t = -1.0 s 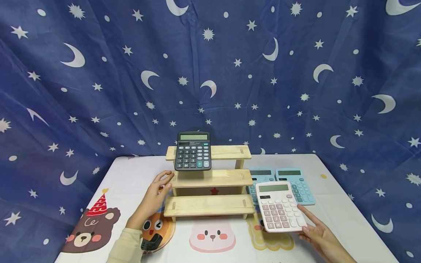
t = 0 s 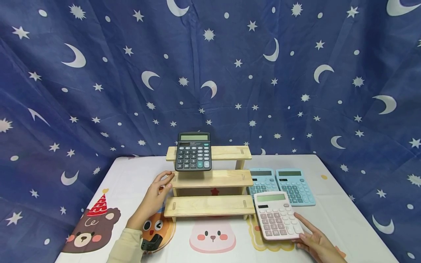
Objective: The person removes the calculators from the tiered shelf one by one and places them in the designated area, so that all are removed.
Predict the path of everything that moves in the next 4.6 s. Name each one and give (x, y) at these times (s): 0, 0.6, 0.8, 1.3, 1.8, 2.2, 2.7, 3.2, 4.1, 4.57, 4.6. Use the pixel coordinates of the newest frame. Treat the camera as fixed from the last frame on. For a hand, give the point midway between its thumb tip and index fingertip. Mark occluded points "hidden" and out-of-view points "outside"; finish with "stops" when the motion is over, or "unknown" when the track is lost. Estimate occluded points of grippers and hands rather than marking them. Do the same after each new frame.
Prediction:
white and pink calculator: (278, 215) (277, 218) (277, 219) (276, 219) (277, 220) stops
right hand: (297, 224) (295, 227) (294, 227) (295, 225) (295, 226) (296, 227) (297, 229) (298, 223) (280, 202) (269, 198) (269, 198)

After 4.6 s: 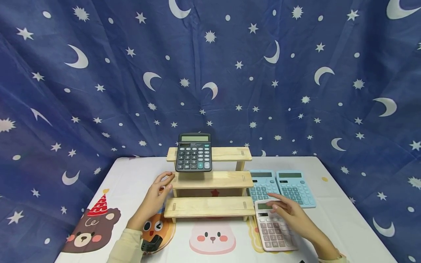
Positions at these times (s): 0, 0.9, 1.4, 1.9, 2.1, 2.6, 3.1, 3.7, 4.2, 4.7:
right hand: (269, 199) (252, 191) (244, 186) (231, 184) (227, 183) (219, 179) (213, 170) (210, 164) (207, 160) (208, 160)

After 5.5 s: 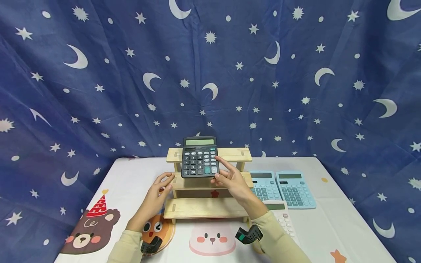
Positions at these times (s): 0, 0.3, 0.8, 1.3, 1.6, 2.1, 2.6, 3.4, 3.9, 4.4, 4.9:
black calculator: (200, 157) (203, 158) (207, 161) (211, 162) (213, 164) (216, 166) (220, 169) (232, 172) (239, 174) (244, 179) (251, 182)
right hand: (214, 165) (218, 166) (223, 169) (227, 170) (230, 172) (234, 175) (238, 177) (251, 182) (259, 183) (263, 188) (271, 191)

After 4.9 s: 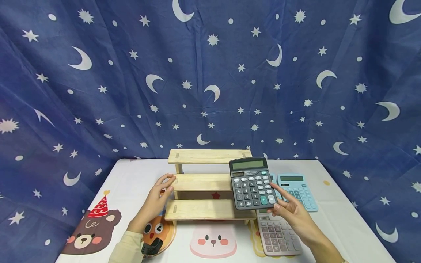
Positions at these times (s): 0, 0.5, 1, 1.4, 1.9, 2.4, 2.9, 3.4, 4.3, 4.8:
black calculator: (253, 183) (260, 187) (270, 190) (279, 193) (288, 195) (295, 198) (304, 202) (307, 209) (316, 219) (315, 224)
right hand: (272, 193) (281, 196) (290, 199) (298, 202) (308, 205) (316, 208) (325, 214) (330, 220) (339, 232) (338, 237)

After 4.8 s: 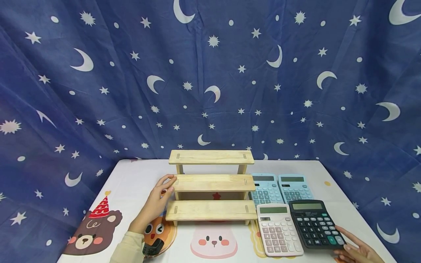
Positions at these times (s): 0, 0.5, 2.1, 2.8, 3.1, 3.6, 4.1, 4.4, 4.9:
right hand: (339, 237) (339, 239) (331, 233) (334, 236) (334, 236) (335, 237) (336, 234) (337, 233) (335, 227)

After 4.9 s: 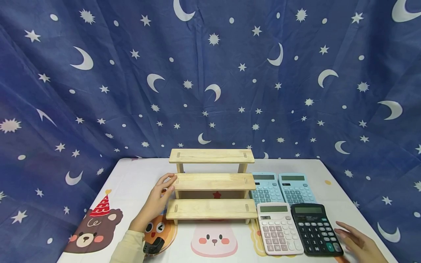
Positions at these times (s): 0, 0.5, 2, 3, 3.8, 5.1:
right hand: (335, 226) (326, 219) (292, 196) (278, 187) (269, 181) unknown

